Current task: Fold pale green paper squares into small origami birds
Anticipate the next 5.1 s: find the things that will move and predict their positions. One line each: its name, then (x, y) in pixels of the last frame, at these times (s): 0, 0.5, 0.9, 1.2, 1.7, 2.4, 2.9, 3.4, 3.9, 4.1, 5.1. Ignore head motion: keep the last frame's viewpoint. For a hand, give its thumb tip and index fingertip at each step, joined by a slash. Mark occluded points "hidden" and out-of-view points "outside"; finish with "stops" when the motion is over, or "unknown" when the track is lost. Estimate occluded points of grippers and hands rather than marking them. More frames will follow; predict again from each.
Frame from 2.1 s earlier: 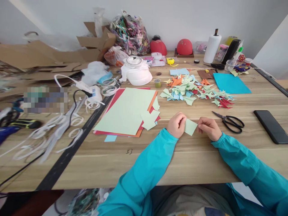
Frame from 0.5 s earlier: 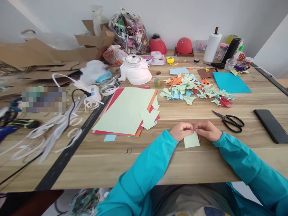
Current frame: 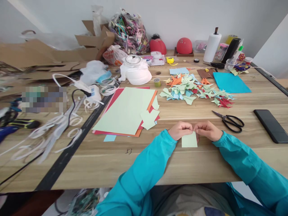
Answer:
small folded pale green paper: (189, 140) (192, 139) (192, 139) (196, 130) (196, 125) (194, 118) (194, 119) (192, 118) (190, 117) (191, 118) (202, 126)
left hand: (194, 132)/(190, 135) (195, 130)/(192, 134) (194, 130)/(191, 134) (190, 126)/(189, 130) (195, 125)/(190, 129) (194, 122)/(193, 119) (194, 123)/(195, 115) (194, 123)/(192, 112) (194, 125)/(190, 111) (194, 123)/(191, 113) (192, 124)/(188, 129)
right hand: (194, 131)/(195, 135) (192, 128)/(196, 133) (192, 127)/(195, 132) (198, 120)/(200, 125) (199, 116)/(201, 122) (196, 119)/(196, 119) (195, 120)/(195, 120) (197, 118)/(197, 123) (197, 119)/(197, 124) (197, 119)/(196, 123) (203, 113)/(204, 115)

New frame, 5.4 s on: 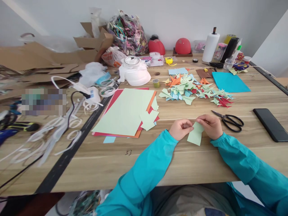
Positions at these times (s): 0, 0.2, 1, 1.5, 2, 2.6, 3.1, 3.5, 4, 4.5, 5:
small folded pale green paper: (196, 134) (194, 126) (191, 123) (192, 116) (190, 115) (189, 113) (194, 117) (191, 115) stops
left hand: (197, 129)/(193, 128) (193, 123)/(188, 123) (188, 118)/(182, 117) (190, 118)/(188, 116) (188, 119)/(188, 115) (192, 121)/(190, 117) (192, 121)/(185, 116) (192, 120)/(190, 125) (193, 120)/(189, 125) (193, 120)/(189, 126) (193, 120)/(191, 123)
right hand: (197, 120)/(196, 121) (201, 115)/(200, 118) (193, 128)/(188, 123) (193, 127)/(193, 121) (194, 125)/(191, 121) (193, 123)/(197, 117) (194, 120)/(196, 122) (193, 121)/(194, 124) stops

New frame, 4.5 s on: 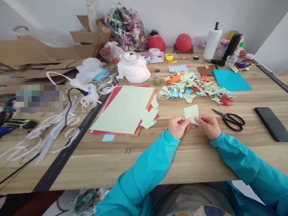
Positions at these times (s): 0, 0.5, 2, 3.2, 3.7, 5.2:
left hand: (193, 119)/(189, 125) (194, 119)/(192, 122) (195, 122)/(192, 117) (192, 117)/(186, 111) (195, 120)/(192, 124) (192, 120)/(189, 126)
right hand: (195, 119)/(194, 123) (195, 119)/(194, 123) (196, 118)/(195, 122) (197, 118)/(195, 120) (195, 119)/(193, 122) (191, 124)/(192, 129)

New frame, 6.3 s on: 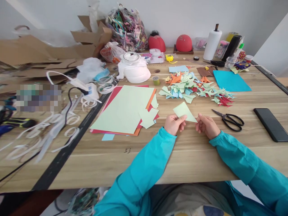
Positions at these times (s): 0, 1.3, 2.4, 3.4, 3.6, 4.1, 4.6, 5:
small folded pale green paper: (184, 112) (191, 115) (192, 115) (192, 114) (187, 111) (185, 118) stops
left hand: (188, 115)/(184, 123) (195, 121)/(187, 127) (187, 112)/(188, 125) (192, 117)/(188, 126) (190, 115)/(186, 123) (195, 127)/(194, 129) (192, 127)/(191, 131) (190, 126)/(189, 130)
right hand: (198, 113)/(197, 124) (191, 126)/(191, 129) (190, 125)/(191, 131) (190, 125)/(195, 132) (193, 120)/(197, 129) (191, 124)/(194, 131) (191, 123)/(198, 132) (193, 122)/(199, 131)

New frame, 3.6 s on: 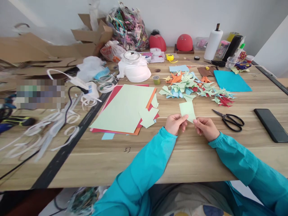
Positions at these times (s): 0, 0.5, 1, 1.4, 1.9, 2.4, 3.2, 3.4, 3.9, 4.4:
small folded pale green paper: (188, 111) (185, 118) (185, 118) (186, 116) (190, 114) (190, 114) (192, 115) (192, 115) (189, 114) (180, 108)
left hand: (190, 115)/(186, 123) (195, 127)/(194, 129) (192, 127)/(191, 130) (190, 126)/(189, 130) (185, 123)/(185, 127) (195, 121)/(191, 127) (195, 121)/(188, 128) (194, 121)/(188, 128) (192, 118)/(185, 125) (182, 112)/(178, 118)
right hand: (193, 120)/(197, 129) (191, 123)/(195, 131) (192, 123)/(198, 132) (193, 122)/(199, 131) (196, 118)/(202, 127) (192, 125)/(191, 128) (192, 126)/(191, 130) (193, 127)/(192, 131) (193, 126)/(194, 131) (196, 122)/(197, 127)

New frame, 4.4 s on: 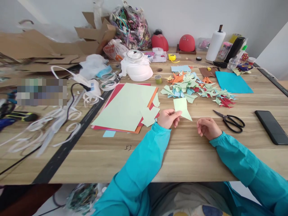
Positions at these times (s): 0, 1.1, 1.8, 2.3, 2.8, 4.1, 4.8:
small folded pale green paper: (182, 108) (190, 110) (191, 116) (193, 117) (192, 117) (196, 114) (195, 114)
left hand: (183, 111)/(180, 118) (188, 113)/(188, 121) (187, 114)/(187, 108) (191, 117)/(189, 115) (193, 119)/(186, 119) (196, 119)/(190, 118) (196, 124)/(194, 118)
right hand: (198, 122)/(198, 127) (192, 122)/(195, 128) (195, 125)/(197, 113) (193, 126)/(192, 122) (192, 127)/(192, 123) (195, 120)/(196, 119) (197, 119)/(198, 118)

